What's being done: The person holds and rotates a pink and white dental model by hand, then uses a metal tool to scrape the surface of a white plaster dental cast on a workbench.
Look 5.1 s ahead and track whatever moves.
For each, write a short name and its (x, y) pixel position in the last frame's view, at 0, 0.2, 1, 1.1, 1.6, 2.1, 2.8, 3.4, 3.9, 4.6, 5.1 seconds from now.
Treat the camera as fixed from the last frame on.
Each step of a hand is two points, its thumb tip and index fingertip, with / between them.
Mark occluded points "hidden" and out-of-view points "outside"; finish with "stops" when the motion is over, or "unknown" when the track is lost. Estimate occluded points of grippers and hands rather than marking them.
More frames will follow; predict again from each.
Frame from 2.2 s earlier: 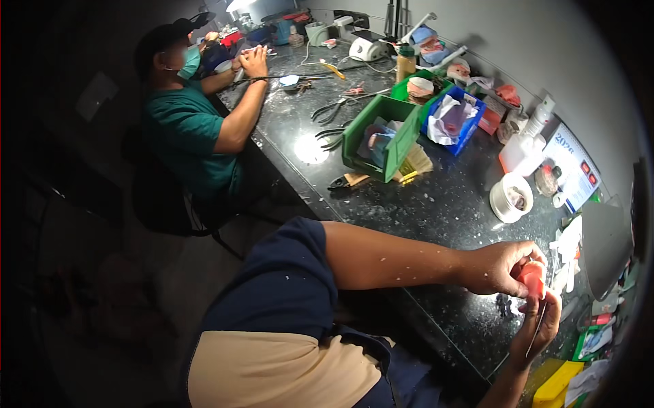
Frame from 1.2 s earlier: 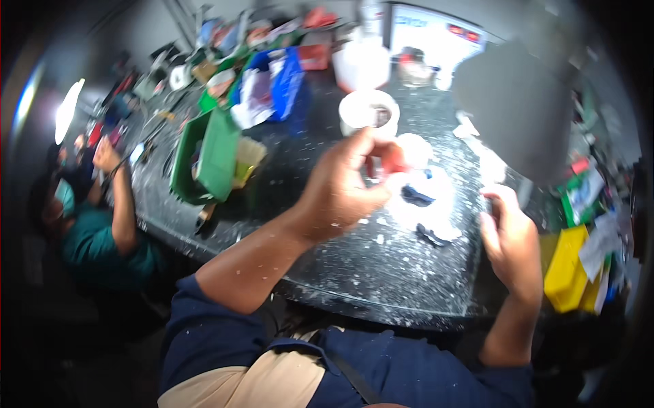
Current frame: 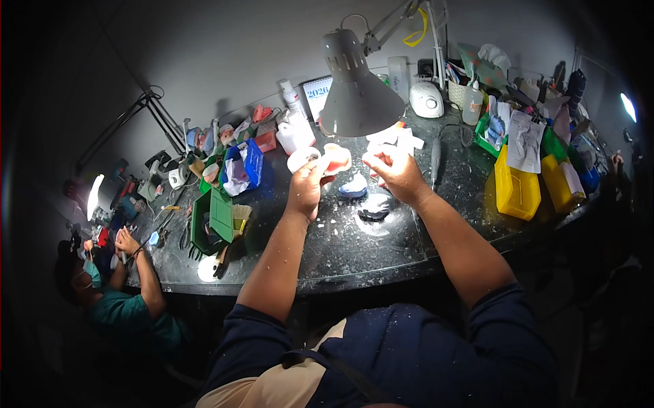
pink and white dental model: (336, 159) (338, 167) (351, 164) (353, 163) (349, 176) (347, 177) (351, 164) (354, 166) (362, 165) (361, 167) (355, 165)
left hand: (326, 156)/(333, 154) (327, 164)/(334, 165) (317, 157)/(329, 156) (332, 165)/(335, 151) (341, 178)/(351, 163) (337, 183)/(352, 166) (334, 185)/(348, 171) (335, 170)/(338, 157) (348, 169)/(339, 164) (338, 160)/(348, 164) (346, 174)/(353, 166)
right hand: (364, 155)/(365, 155) (350, 182)/(358, 150) (352, 177)/(355, 154) (354, 175)/(358, 154) (351, 187)/(350, 166) (352, 187)/(349, 166) (357, 174)/(350, 154) (357, 175)/(350, 156) (369, 174)/(369, 147) (367, 175)/(368, 151) (369, 179)/(362, 174)

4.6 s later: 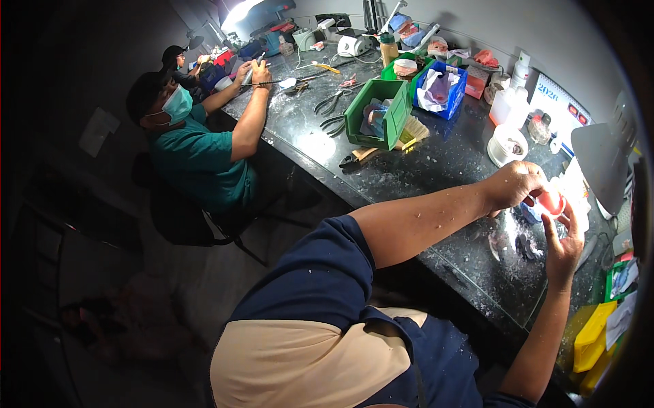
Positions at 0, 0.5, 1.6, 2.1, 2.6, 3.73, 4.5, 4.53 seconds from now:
pink and white dental model: (551, 201) (549, 195) (548, 183) (545, 177) (552, 191) (550, 189) (555, 198) (555, 197)
left hand: (544, 177)/(546, 188) (538, 194)/(548, 194) (544, 181)/(542, 180) (539, 162)/(541, 172) (547, 182)/(548, 182) (547, 180)/(549, 169) (550, 196)/(556, 191) (550, 196)/(555, 192)
right hand: (548, 212)/(562, 193) (545, 216)/(546, 208) (526, 219)/(544, 192) (540, 209)/(570, 186) (545, 209)/(563, 187) (545, 209)/(563, 187) (558, 204)/(562, 193) (559, 204)/(562, 193)

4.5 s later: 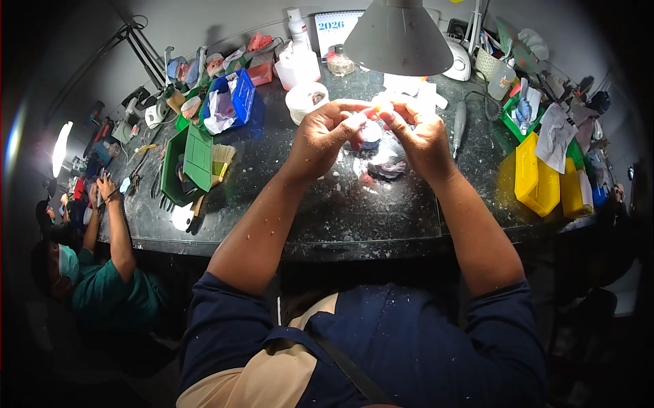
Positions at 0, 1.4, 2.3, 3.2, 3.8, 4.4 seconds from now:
pink and white dental model: (374, 110) (364, 102) (326, 127) (338, 107) (152, 102) (129, 128)
left hand: (362, 115)/(371, 105) (366, 138)/(375, 110) (375, 136)/(374, 113) (348, 103)/(361, 106) (230, 74)/(233, 72) (173, 102)/(179, 100)
right hand: (381, 113)/(383, 100) (389, 117)/(399, 89) (395, 114)/(399, 88) (383, 119)/(391, 89) (386, 122)/(389, 95) (383, 123)/(380, 112)

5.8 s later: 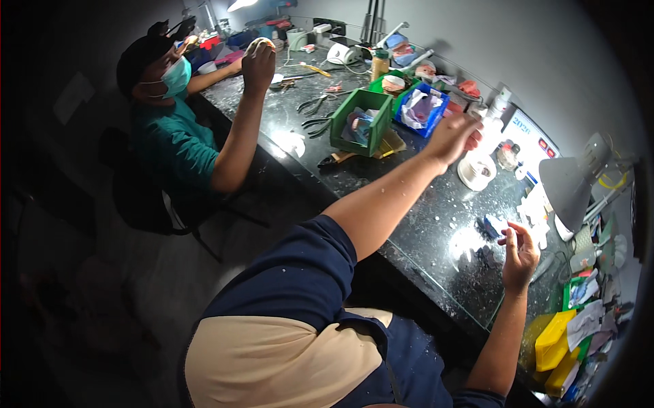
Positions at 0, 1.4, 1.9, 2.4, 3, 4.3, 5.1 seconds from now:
left hand: (474, 113)/(479, 125) (481, 125)/(480, 134) (482, 128)/(482, 137) (481, 125)/(479, 134) (480, 124)/(479, 133) (356, 63)/(390, 63) (359, 63)/(394, 64)

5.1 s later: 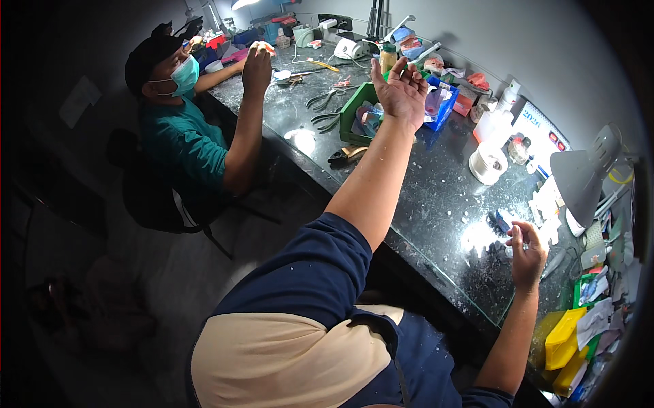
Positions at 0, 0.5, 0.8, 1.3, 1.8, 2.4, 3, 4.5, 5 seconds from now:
pink and white dental model: (264, 48) (264, 48) (264, 48) (264, 48) (264, 48) (264, 48) (264, 48) (252, 36) (254, 44)
left hand: (369, 58)/(404, 58) (371, 58)/(406, 59) (372, 57)/(406, 58) (373, 57)/(408, 58) (381, 52)/(418, 57) (251, 21)/(261, 18) (253, 50)/(256, 47) (263, 45)/(271, 42) (260, 39)/(268, 37)

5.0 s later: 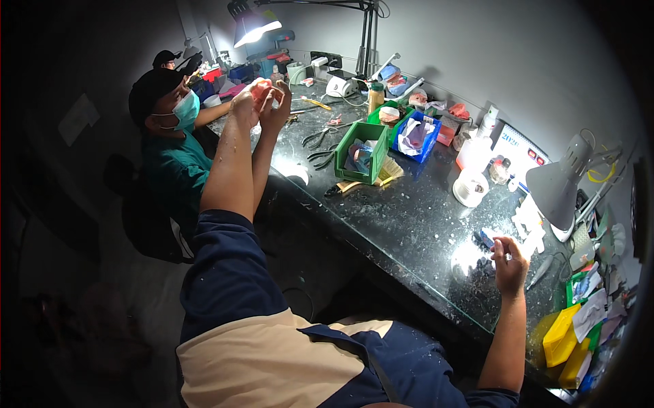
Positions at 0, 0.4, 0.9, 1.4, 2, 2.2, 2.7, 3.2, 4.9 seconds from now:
pink and white dental model: (264, 93) (267, 95) (334, 83) (483, 158) (514, 223) (521, 224) (523, 228) (522, 227) (513, 225)
left hand: (257, 78)/(264, 75) (267, 82)/(268, 80) (329, 70)/(333, 69) (469, 137)/(483, 141) (502, 198)/(514, 203) (505, 214)/(512, 197) (501, 234)/(518, 216) (501, 233)/(517, 216) (505, 237)/(513, 209)
right hand: (498, 240)/(496, 237) (497, 240)/(495, 236) (497, 242)/(496, 238) (500, 239)/(500, 232) (517, 229)/(515, 225) (523, 229)/(523, 228) (518, 231)/(519, 230) (518, 231)/(518, 230) (529, 228)/(521, 234)

